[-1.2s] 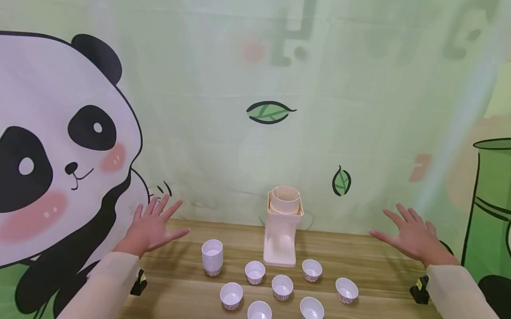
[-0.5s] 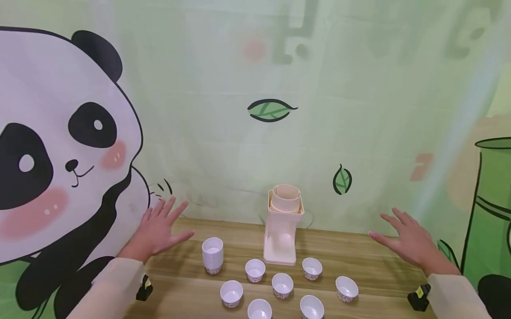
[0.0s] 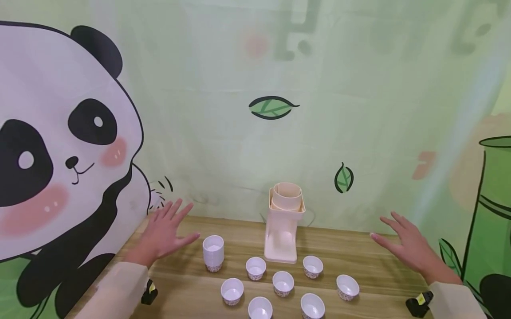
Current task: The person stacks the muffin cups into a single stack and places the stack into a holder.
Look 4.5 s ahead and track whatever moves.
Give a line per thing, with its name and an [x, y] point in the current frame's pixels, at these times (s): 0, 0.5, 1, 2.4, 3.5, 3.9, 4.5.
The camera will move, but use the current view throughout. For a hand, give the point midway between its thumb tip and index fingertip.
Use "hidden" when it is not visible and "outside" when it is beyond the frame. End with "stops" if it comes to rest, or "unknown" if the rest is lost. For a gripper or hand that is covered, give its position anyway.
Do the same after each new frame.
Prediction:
left hand: [197, 215] [199, 221] [204, 234] [213, 237] stops
right hand: [364, 222] [364, 227] [354, 241] [347, 266] [341, 274] [337, 275] [336, 273]

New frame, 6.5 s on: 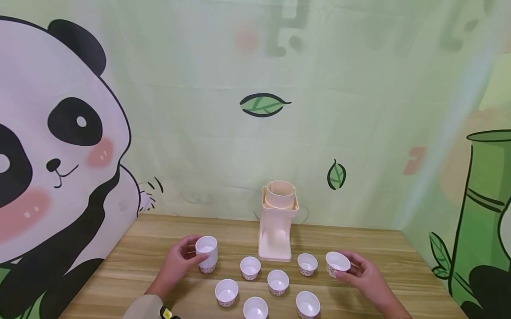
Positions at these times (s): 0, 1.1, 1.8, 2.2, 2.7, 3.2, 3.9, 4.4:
white muffin cup: [338, 264] [336, 257] [315, 304] [323, 302] [328, 290] [328, 290] [326, 275] [321, 267]
right hand: [326, 256] [325, 247] [306, 270] [314, 279] [319, 271] [318, 278] [315, 265] [311, 257]

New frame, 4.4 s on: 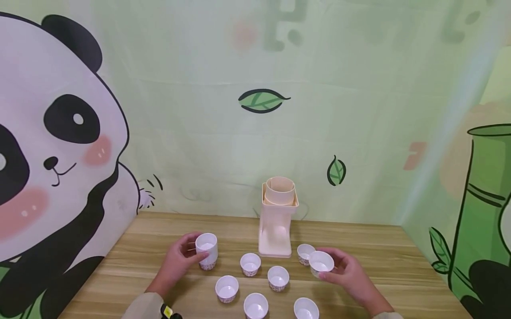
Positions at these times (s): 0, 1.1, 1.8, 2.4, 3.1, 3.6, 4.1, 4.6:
white muffin cup: [321, 263] [299, 254] [274, 242] [260, 239] [250, 234] [245, 232] [233, 233] [225, 233]
right hand: [311, 254] [290, 244] [268, 235] [254, 232] [245, 227] [241, 226] [230, 227] [222, 226]

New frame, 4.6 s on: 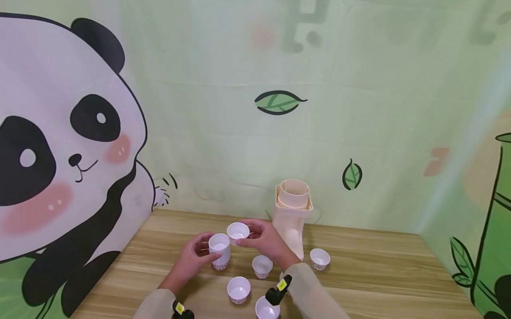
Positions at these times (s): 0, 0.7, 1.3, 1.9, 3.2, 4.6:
white muffin cup: [238, 234] [226, 233] [222, 234] [219, 239] stops
right hand: [235, 227] [224, 226] [221, 227] [218, 231] [218, 233] [237, 228]

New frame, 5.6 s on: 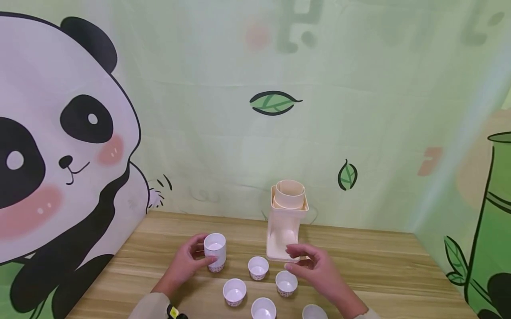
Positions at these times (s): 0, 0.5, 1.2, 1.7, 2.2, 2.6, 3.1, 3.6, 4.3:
white muffin cup: [315, 315] [315, 315] [315, 315] [315, 315] [315, 315] [315, 317] [313, 313] [304, 299] [285, 277]
right hand: [281, 249] [298, 271] [307, 298] [306, 301] [306, 303] [307, 303] [303, 297] [293, 286] [276, 267]

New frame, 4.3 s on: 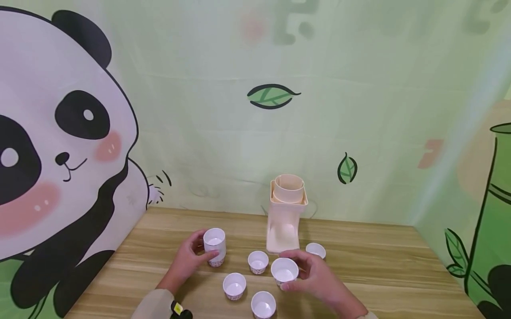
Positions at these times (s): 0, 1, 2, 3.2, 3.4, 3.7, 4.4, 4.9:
white muffin cup: [284, 272] [254, 245] [224, 236] [214, 231] [213, 233] [214, 237] stops
right hand: [275, 261] [249, 236] [222, 227] [211, 224] [211, 226] stops

